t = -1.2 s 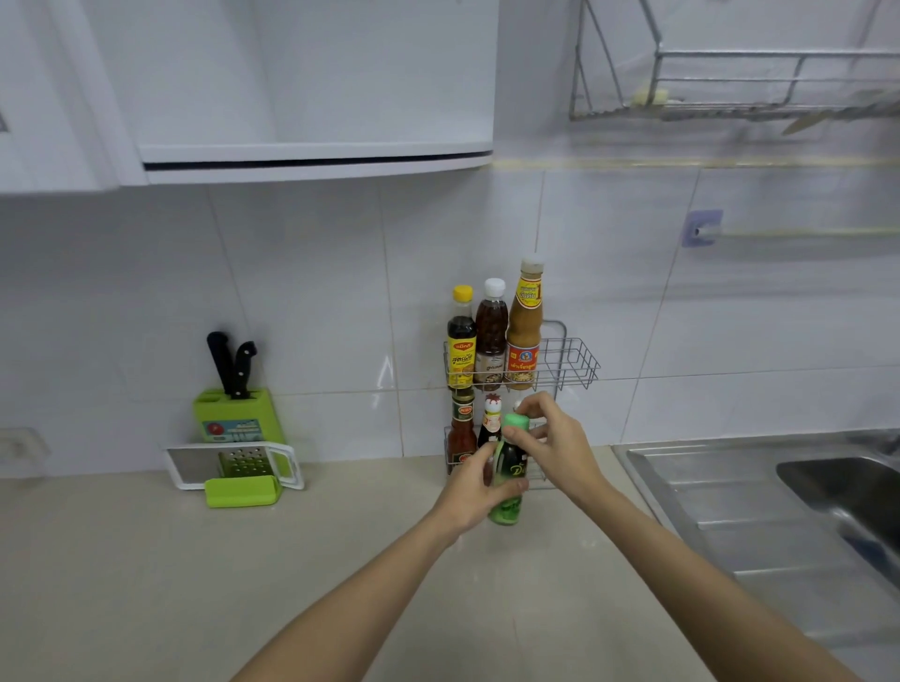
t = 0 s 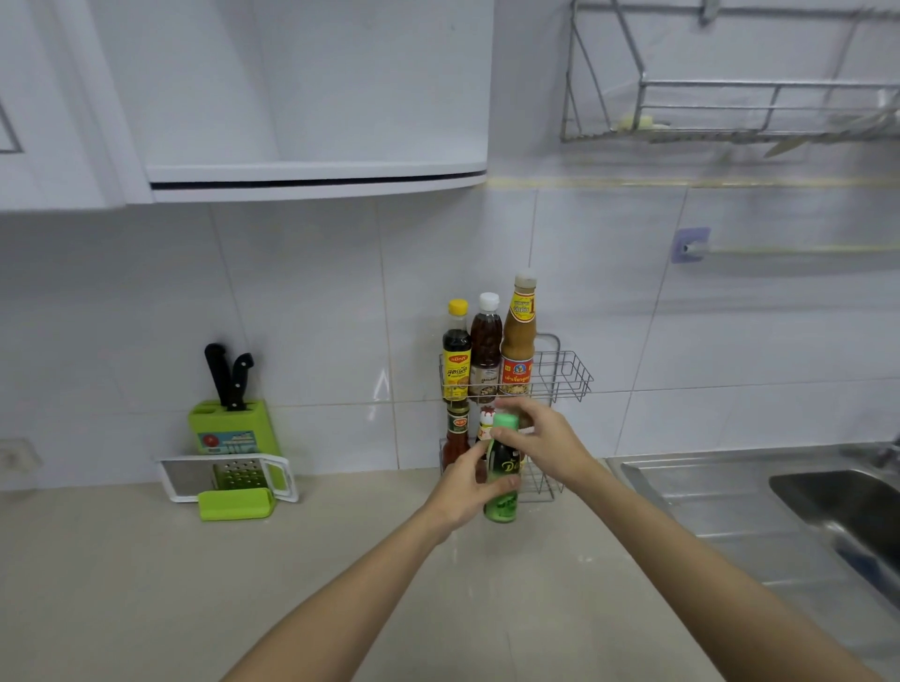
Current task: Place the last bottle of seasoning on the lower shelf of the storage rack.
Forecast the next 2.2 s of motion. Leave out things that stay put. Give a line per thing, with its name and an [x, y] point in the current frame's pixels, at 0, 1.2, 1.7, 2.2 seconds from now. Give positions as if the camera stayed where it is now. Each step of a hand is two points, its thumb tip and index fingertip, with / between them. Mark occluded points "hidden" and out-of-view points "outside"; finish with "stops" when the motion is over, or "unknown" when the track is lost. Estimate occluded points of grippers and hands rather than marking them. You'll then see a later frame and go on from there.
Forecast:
small green-capped seasoning bottle: [503, 468] [508, 462] [547, 462] [552, 444]
left hand: [525, 476]/[509, 437] [530, 472]/[511, 450] [499, 475]/[500, 477] [444, 456]/[446, 464]
right hand: [491, 429]/[497, 401] [522, 428]/[528, 431] [562, 438]/[569, 446] [557, 429]/[567, 430]

